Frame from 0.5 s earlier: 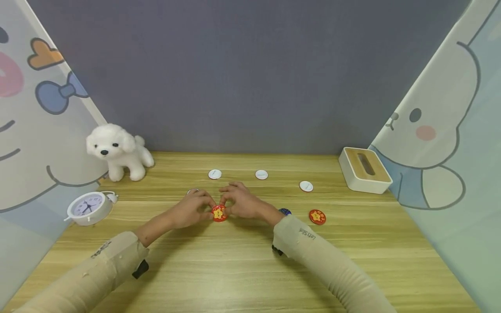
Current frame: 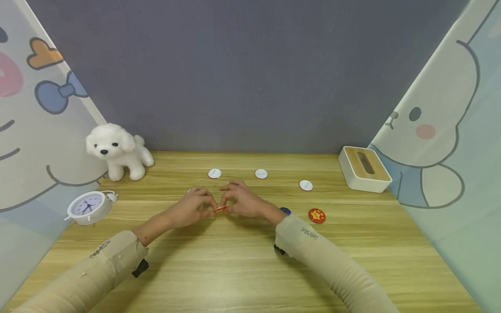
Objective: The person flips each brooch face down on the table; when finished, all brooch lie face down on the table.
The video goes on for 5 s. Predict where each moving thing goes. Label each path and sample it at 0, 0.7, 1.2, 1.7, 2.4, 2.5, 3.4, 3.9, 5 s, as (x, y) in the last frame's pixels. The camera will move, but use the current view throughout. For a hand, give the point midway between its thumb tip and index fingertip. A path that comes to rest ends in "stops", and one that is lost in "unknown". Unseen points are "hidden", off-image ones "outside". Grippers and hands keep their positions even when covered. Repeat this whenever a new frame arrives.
left hand: (211, 218) (212, 226) (225, 214) (249, 205) (273, 210) (275, 211) (281, 215) (280, 215) (276, 218)
right hand: (221, 214) (225, 224) (236, 208) (259, 198) (288, 211) (288, 213) (286, 215) (287, 214) (286, 221)

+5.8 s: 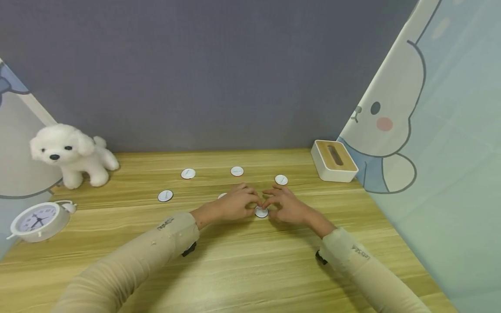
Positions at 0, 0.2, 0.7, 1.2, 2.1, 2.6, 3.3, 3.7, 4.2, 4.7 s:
left hand: (258, 213) (263, 211) (277, 208) (285, 209) (289, 210) (290, 210) (290, 211) (290, 210) (290, 211) (289, 217)
right hand: (266, 216) (270, 211) (288, 204) (301, 208) (297, 210) (296, 211) (299, 209) (299, 208) (300, 211) (299, 219)

